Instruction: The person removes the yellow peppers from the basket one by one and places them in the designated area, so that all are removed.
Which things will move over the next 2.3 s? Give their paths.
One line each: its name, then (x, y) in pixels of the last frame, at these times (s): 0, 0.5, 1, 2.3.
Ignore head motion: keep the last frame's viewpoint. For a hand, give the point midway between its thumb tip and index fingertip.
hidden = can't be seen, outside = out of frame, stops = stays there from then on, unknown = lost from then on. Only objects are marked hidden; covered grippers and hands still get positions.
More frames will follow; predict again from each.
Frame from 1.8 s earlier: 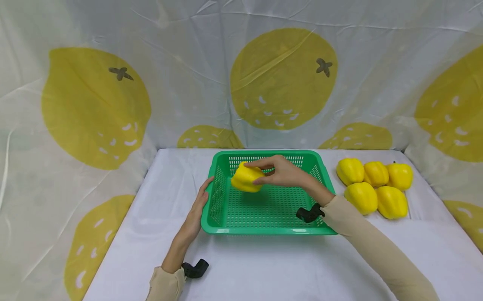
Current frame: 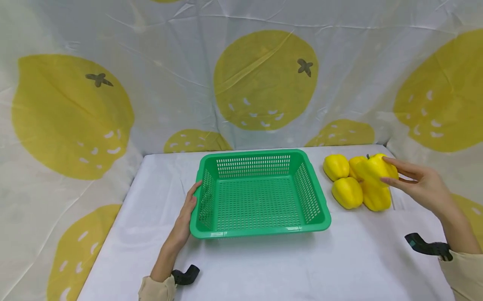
yellow bell pepper: (377, 170) (400, 178) (404, 189) (398, 192)
right hand: (381, 169) (403, 174) (407, 184) (400, 186)

